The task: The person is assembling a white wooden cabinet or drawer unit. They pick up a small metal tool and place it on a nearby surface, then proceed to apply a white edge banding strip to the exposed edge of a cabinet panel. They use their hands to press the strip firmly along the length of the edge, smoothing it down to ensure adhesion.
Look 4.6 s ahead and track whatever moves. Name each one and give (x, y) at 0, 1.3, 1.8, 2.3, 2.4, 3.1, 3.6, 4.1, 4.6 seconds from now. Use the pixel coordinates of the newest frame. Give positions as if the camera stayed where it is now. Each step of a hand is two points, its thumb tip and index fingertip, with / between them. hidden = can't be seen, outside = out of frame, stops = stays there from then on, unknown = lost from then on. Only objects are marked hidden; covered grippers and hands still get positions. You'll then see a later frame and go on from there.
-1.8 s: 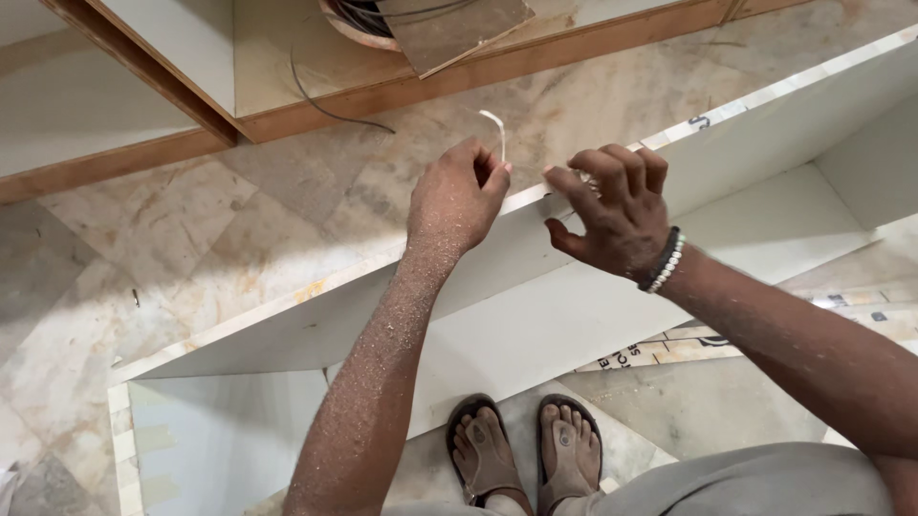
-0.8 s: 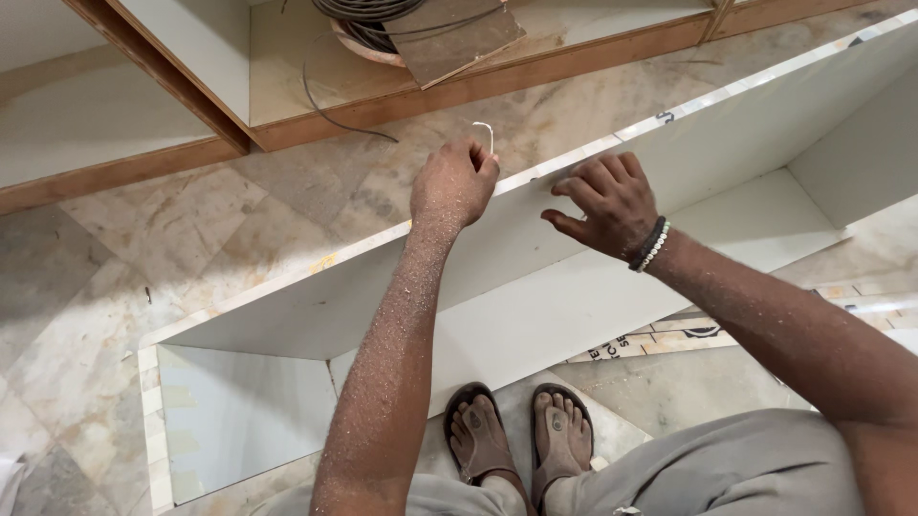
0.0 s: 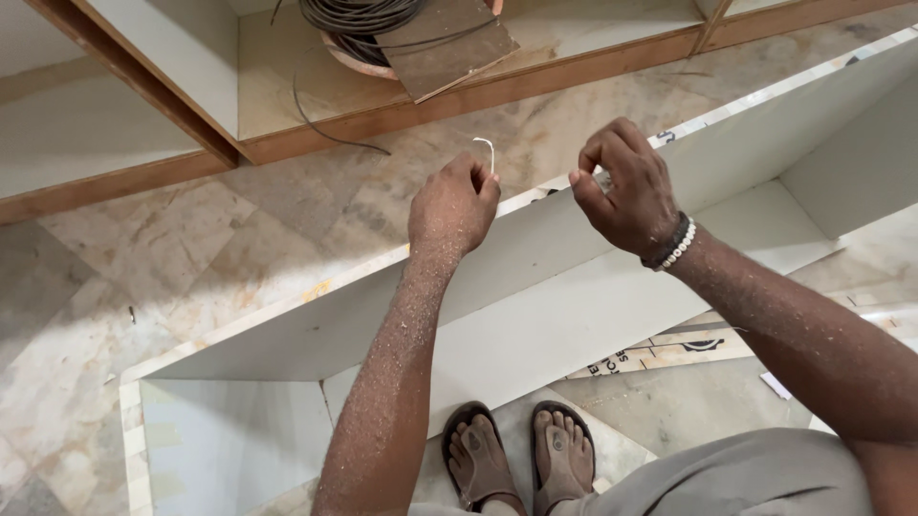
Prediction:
curled strip of white masking tape: (491, 152) (486, 157) (488, 155) (492, 155) (492, 152) (488, 159) (492, 157) (493, 157) (473, 165)
crumpled masking tape scrap: (602, 178) hidden hidden (606, 178) (601, 198) (623, 190) (609, 178) (593, 165) (575, 150)
left hand: (493, 182)/(481, 188) (487, 185)/(475, 192) (488, 184)/(474, 191) (491, 181)/(477, 188) (493, 179)/(479, 187) (487, 184)/(473, 191) (488, 186)/(475, 191) (490, 185)/(475, 192) (474, 197)/(470, 195)
right hand: (580, 171)/(595, 170) (584, 211)/(595, 155) (593, 199)/(589, 166) (591, 204)/(604, 186) (588, 208)/(600, 193) (615, 185)/(627, 180) (583, 212)/(584, 170) (590, 147)/(590, 152) (600, 126)/(575, 126)

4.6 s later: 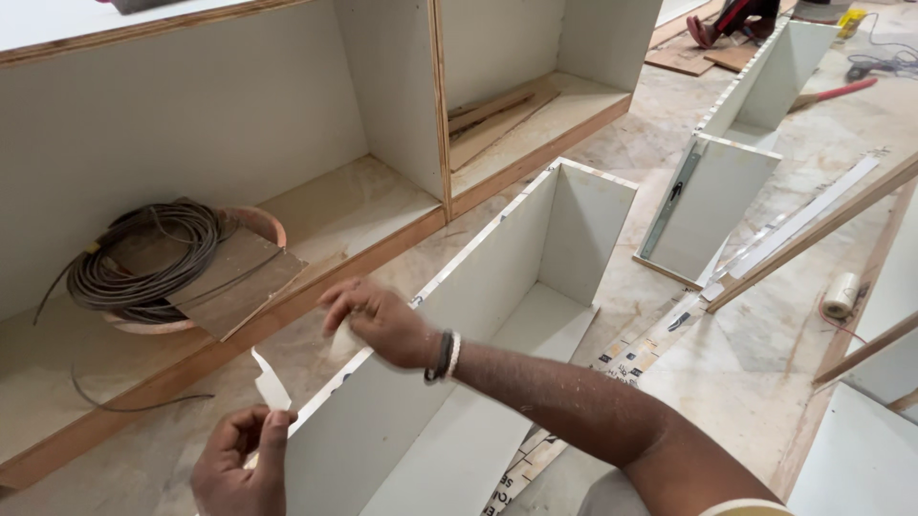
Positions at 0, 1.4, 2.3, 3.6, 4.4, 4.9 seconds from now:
curled strip of white masking tape: (270, 384) (294, 459) hidden hidden hidden hidden
left hand: (279, 411)/(277, 410) (330, 419)/(312, 407) (281, 474)/(246, 474) (382, 376)/(358, 376) stops
right hand: (356, 318)/(335, 326) (354, 375)/(324, 330) (334, 390)/(380, 380) (343, 364)/(362, 356) (348, 361)/(364, 349) (374, 352)/(389, 351)

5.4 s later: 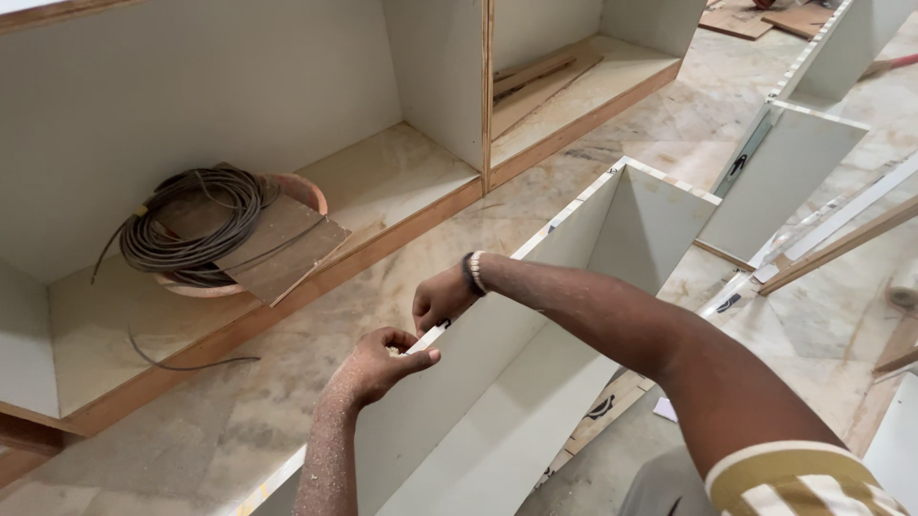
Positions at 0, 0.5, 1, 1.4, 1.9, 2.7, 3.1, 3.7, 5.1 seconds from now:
short piece of masking tape: (427, 338) (434, 326) (433, 327) (449, 359) (444, 314) (438, 259) (435, 257) (438, 254) (443, 302)
left hand: (440, 359)/(410, 349) (430, 339)/(415, 342) (426, 343)/(416, 348) (427, 344)/(416, 351) (433, 340)/(417, 345) (468, 333)/(444, 325) (449, 301)/(443, 322) (433, 319)/(430, 329) (408, 274)/(415, 296)
right hand: (426, 330)/(431, 335) (424, 310)/(428, 312) (428, 305)/(432, 313) (449, 358)/(453, 354) (456, 213)/(463, 214) (421, 261)/(433, 261) (419, 261)/(432, 261) (418, 259)/(431, 259) (441, 312)/(447, 310)

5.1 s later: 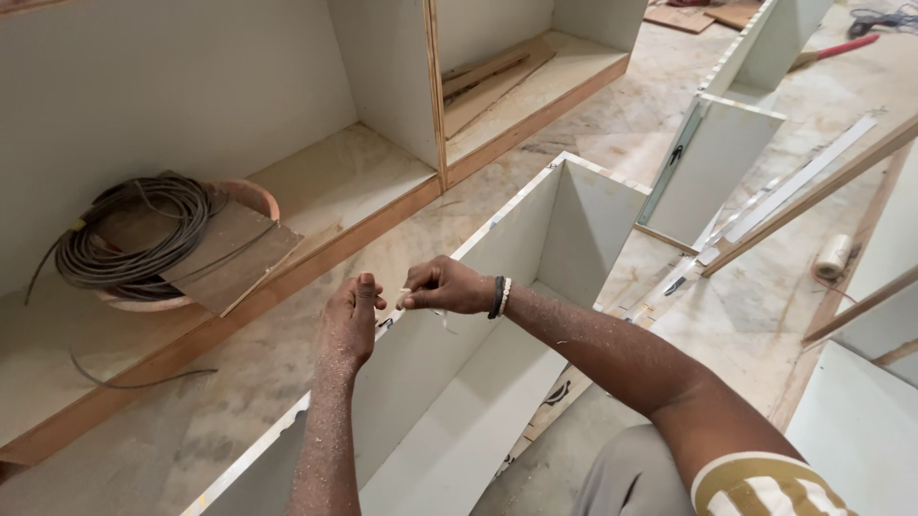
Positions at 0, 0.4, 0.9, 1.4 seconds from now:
short piece of masking tape: (406, 300) (394, 309) (430, 257) (414, 231)
left hand: (369, 273)/(377, 296) (394, 286)/(382, 302) (428, 296)/(404, 295) (401, 335)/(378, 339)
right hand: (404, 309)/(410, 307) (393, 325)/(398, 317) (430, 202)/(436, 236) (417, 206)/(414, 204)

